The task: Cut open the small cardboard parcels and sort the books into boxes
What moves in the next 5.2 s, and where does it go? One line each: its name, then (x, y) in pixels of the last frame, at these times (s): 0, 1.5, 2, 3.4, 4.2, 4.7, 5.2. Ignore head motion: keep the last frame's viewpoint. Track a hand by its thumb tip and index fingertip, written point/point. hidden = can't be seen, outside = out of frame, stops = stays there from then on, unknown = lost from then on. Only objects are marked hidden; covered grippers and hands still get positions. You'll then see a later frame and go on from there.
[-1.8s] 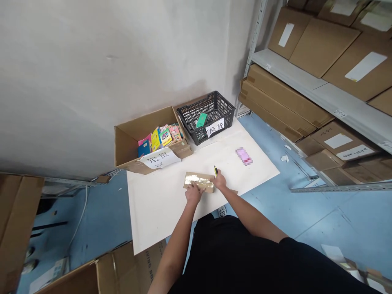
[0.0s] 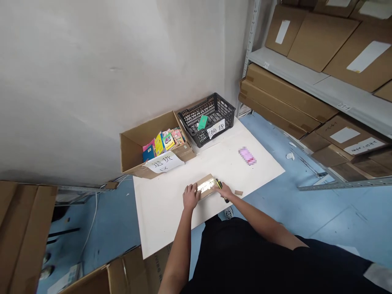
yellow and black utility knife: (221, 189) (222, 179) (219, 176) (223, 173) stops
left hand: (200, 192)/(197, 184) (205, 192)/(201, 185) (205, 193)/(202, 185) (196, 188)/(187, 185) (194, 189)/(197, 195) (191, 192)/(185, 187) (202, 195)/(205, 195)
right hand: (214, 186)/(219, 187) (216, 176)/(219, 181) (216, 177)/(220, 182) (202, 182)/(206, 175) (201, 182)/(205, 168) (209, 181)/(206, 173) (206, 180)/(201, 173)

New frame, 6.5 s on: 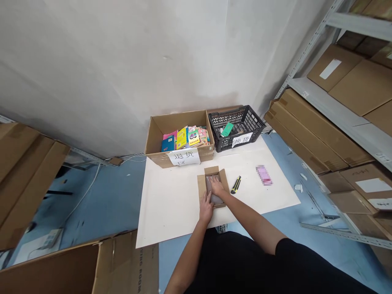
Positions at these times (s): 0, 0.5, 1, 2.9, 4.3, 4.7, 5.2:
small taped cardboard parcel: (213, 188) (213, 187) (209, 186) (175, 190) stops
small peach-pink book: hidden hidden hidden (215, 185) (217, 181) (219, 172) (216, 170)
left hand: (213, 206)/(214, 207) (212, 207)/(213, 207) (206, 203)/(207, 204) (208, 194)/(211, 188) (213, 186)/(210, 179) (223, 183)/(221, 173) (220, 182)/(215, 171)
right hand: (211, 190)/(209, 177) (212, 192)/(210, 179) (209, 181)/(206, 179) (218, 201)/(210, 195) (223, 184)/(223, 178) (229, 179)/(226, 170) (226, 177)/(225, 166)

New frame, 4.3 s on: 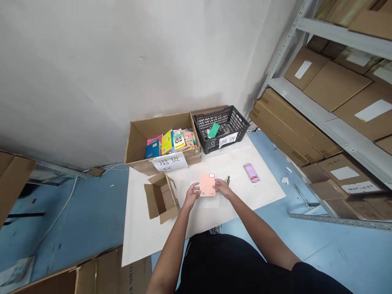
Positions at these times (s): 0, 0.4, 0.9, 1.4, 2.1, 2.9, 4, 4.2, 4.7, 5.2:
small taped cardboard parcel: (162, 198) (162, 198) (162, 198) (162, 198) (162, 198) (162, 198) (164, 195) (164, 202) (179, 191) (215, 171)
white foam wrapping sleeve: (209, 202) (209, 202) (209, 202) (209, 202) (209, 202) (207, 193) (183, 181) (169, 183) (185, 191) (214, 173)
small peach-pink book: (207, 185) (208, 176) (204, 174) (190, 170) (180, 152) (190, 140) stops
left hand: (202, 190)/(199, 183) (210, 188)/(207, 177) (206, 188)/(201, 176) (198, 180)/(194, 170) (165, 157)/(167, 150) (194, 194)/(195, 188) (170, 205)/(172, 198) (166, 214)/(165, 206) (173, 217)/(175, 214) (214, 196)/(216, 195)
right hand: (212, 187)/(212, 181) (215, 183)/(212, 174) (212, 181)/(211, 170) (200, 179)/(196, 171) (181, 156)/(184, 149) (214, 192)/(211, 187) (182, 188)/(183, 184) (164, 194)/(162, 193) (175, 207)/(173, 203) (221, 200)/(220, 196)

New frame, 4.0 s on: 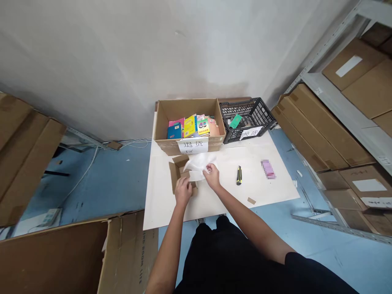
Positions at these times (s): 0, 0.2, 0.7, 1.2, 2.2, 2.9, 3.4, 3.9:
small taped cardboard parcel: (183, 175) (180, 181) (193, 174) (231, 161) (303, 225) (286, 221) (286, 221) hidden
white foam wrapping sleeve: (198, 166) (185, 165) (197, 175) (228, 163) (298, 224) (285, 222) (285, 222) hidden
left hand: (190, 185)/(191, 178) (185, 191)/(183, 184) (190, 195)/(191, 193) (233, 183)/(235, 182) (331, 216)/(337, 213) (286, 187)/(292, 180) (231, 182)/(233, 172) (151, 214)/(145, 204)
right hand: (204, 171)/(204, 167) (186, 173)/(184, 172) (192, 187)/(190, 183) (239, 188)/(238, 184) (343, 242)/(347, 237) (312, 194)/(313, 185) (253, 179)/(252, 169) (172, 187)/(164, 180)

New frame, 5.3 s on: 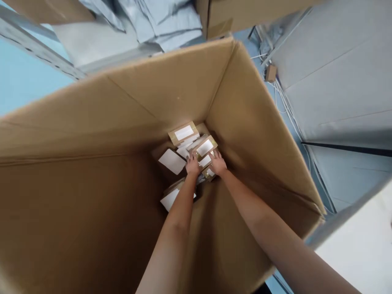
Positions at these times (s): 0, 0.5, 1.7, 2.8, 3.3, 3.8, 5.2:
small cardboard parcel with white label: (204, 148) (201, 145) (327, 254) outside outside outside outside
left hand: (200, 167)/(195, 151) (199, 157)/(191, 145) (260, 255)/(321, 241) outside outside outside outside
right hand: (210, 166)/(207, 152) (211, 164)/(206, 151) (327, 254)/(363, 225) outside outside outside outside

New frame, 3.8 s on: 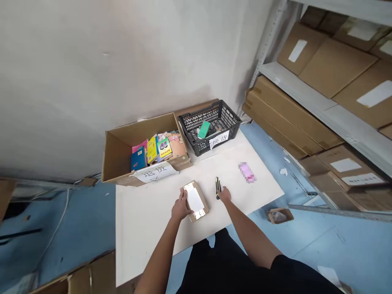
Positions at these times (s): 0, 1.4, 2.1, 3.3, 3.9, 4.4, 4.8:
yellow and black utility knife: (218, 188) (206, 214) (210, 191) (220, 189) (219, 187) (222, 196) (219, 190)
left hand: (192, 212)/(187, 190) (197, 212)/(190, 190) (196, 220)/(185, 204) (207, 202)/(203, 190) stops
right hand: (219, 190)/(222, 187) (209, 225)/(205, 213) (202, 201)/(211, 187) (219, 187)/(222, 192) (218, 198)/(219, 195) stops

